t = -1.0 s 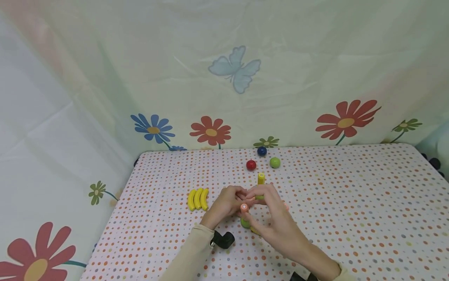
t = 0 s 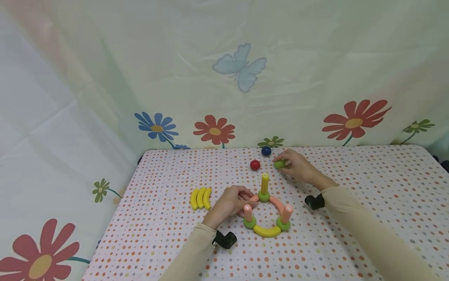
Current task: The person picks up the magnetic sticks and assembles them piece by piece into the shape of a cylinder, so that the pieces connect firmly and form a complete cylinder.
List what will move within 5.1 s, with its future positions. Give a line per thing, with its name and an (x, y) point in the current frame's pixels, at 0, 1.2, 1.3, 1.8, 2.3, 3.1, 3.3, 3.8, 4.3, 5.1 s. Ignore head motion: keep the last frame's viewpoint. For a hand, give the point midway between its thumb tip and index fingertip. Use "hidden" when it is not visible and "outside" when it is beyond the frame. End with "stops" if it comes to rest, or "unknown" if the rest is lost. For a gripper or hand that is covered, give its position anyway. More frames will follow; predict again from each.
green magnetic ball: (279, 164) (269, 170) stops
blue magnetic ball: (266, 151) (266, 151) (266, 151) (266, 151) (266, 151) (273, 160) (279, 163) (298, 171) (299, 199) (293, 207)
right hand: (287, 166) (277, 172) (275, 174) (274, 169) (282, 155) (278, 162) (284, 166) (301, 176) (304, 204) (295, 213)

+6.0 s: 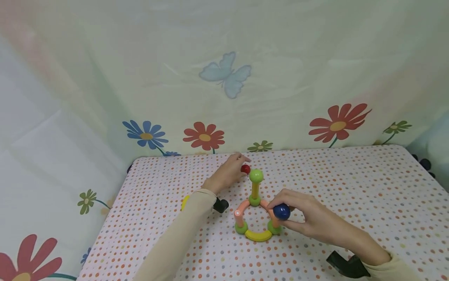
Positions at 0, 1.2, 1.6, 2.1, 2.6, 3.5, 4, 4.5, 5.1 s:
red magnetic ball: (246, 169) (232, 198) (235, 211) stops
yellow curved magnetic stick: (196, 202) (196, 202) (196, 202) (196, 202) (196, 202) (204, 199) (215, 195) (238, 183) (240, 183)
left hand: (258, 168) (245, 202) (252, 217) (253, 217) (255, 217) (215, 199) (227, 196) (250, 184) (253, 180)
right hand: (282, 217) (281, 215) (281, 215) (278, 212) (277, 174) (264, 177) (264, 178) (264, 178) (267, 174)

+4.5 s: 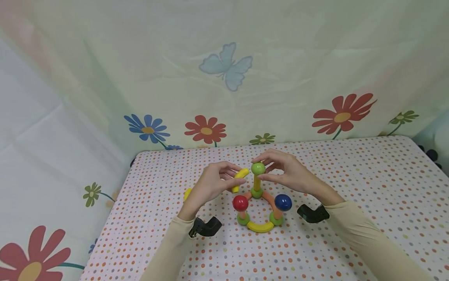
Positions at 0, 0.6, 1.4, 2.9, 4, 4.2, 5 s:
green magnetic ball: (258, 169) (258, 168) (259, 167) (259, 167) (272, 170) (278, 173) (284, 195)
blue magnetic ball: (283, 203) (283, 203) (283, 203) (283, 203) (277, 212) (272, 213) (240, 207)
red magnetic ball: (240, 203) (240, 203) (240, 202) (241, 196) (241, 188) (243, 182) (252, 173)
yellow curved magnetic stick: (239, 176) (241, 177) (244, 172) (242, 175) (252, 171) (258, 170) (273, 177)
left hand: (252, 177) (255, 174) (253, 172) (253, 213) (253, 209) (252, 203) (258, 192)
right hand: (266, 171) (269, 168) (249, 210) (282, 185) (276, 197) (280, 199) (282, 216)

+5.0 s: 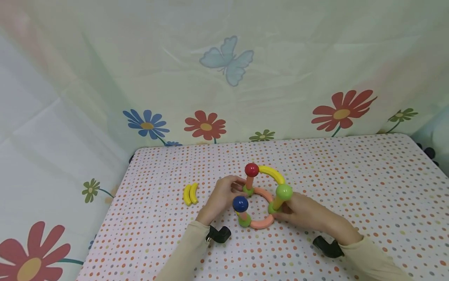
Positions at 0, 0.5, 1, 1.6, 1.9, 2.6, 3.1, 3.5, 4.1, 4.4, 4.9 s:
green magnetic ball: (284, 192) (280, 199) stops
blue magnetic ball: (240, 204) (233, 198) (231, 195) stops
yellow curved magnetic stick: (193, 194) (193, 194) (193, 194) (198, 186) (204, 189) (223, 176) (237, 174) (236, 175) (241, 170) (244, 168) (245, 167)
left hand: (258, 189) (258, 188) (245, 180) (211, 185) (212, 189) (237, 174) (253, 173) (250, 170) stops
right hand: (281, 213) (279, 218) (297, 191) (265, 170) (263, 172) (262, 172) (263, 172) (263, 171) (240, 201) stops

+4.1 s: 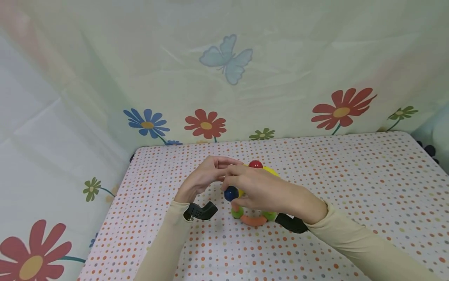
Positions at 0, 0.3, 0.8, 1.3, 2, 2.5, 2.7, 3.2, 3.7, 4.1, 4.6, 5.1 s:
green magnetic ball: (277, 198) (277, 198) (277, 198) (277, 198) (277, 198) (277, 198) (277, 198) (276, 199) (260, 208) (242, 204) (232, 199) (231, 198)
blue magnetic ball: (231, 194) (231, 194) (232, 192) (232, 191) (232, 191) (232, 191) (232, 191) (231, 189) (235, 173) (243, 165) (252, 165) (253, 166)
red magnetic ball: (255, 165) (255, 165) (255, 165) (255, 165) (255, 165) (255, 165) (255, 165) (257, 166) (270, 173) (275, 185) (272, 196) (271, 199)
yellow curved magnetic stick: (271, 172) (271, 172) (271, 172) (271, 172) (271, 172) (271, 172) (271, 172) (272, 177) (276, 192) (263, 204) (252, 209) (250, 209)
yellow curved magnetic stick: (241, 169) (244, 166) (245, 166) (236, 176) (237, 171) (237, 171) (237, 171) (238, 170) (252, 165) (264, 167) (269, 174) (267, 174)
magnetic ring base with three upright sticks: (253, 211) (253, 211) (253, 211) (253, 211) (253, 211) (253, 211) (253, 211) (249, 201) (251, 199) (253, 198) (251, 199) (249, 203)
left hand: (247, 168) (248, 168) (248, 168) (249, 166) (244, 203) (252, 211) (252, 208) (251, 208) (251, 195) (253, 187) (259, 188) (240, 180)
right hand: (239, 200) (239, 200) (241, 198) (251, 172) (271, 179) (263, 182) (263, 183) (260, 189) (275, 195) (279, 201) (278, 211) (289, 188)

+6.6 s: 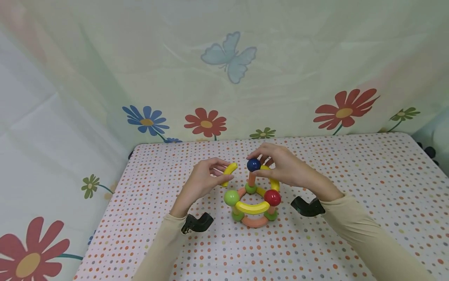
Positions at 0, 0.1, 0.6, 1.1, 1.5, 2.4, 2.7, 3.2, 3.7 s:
yellow curved magnetic stick: (229, 172) (233, 172) (234, 174) (238, 170) (241, 167) (234, 178) (237, 172) stops
left hand: (241, 173) (245, 172) (249, 168) (246, 167) (247, 168) (247, 167) (241, 178) (251, 214) unknown
right hand: (262, 169) (262, 169) (261, 169) (240, 196) (238, 201) (251, 182) (285, 172) (282, 215) unknown

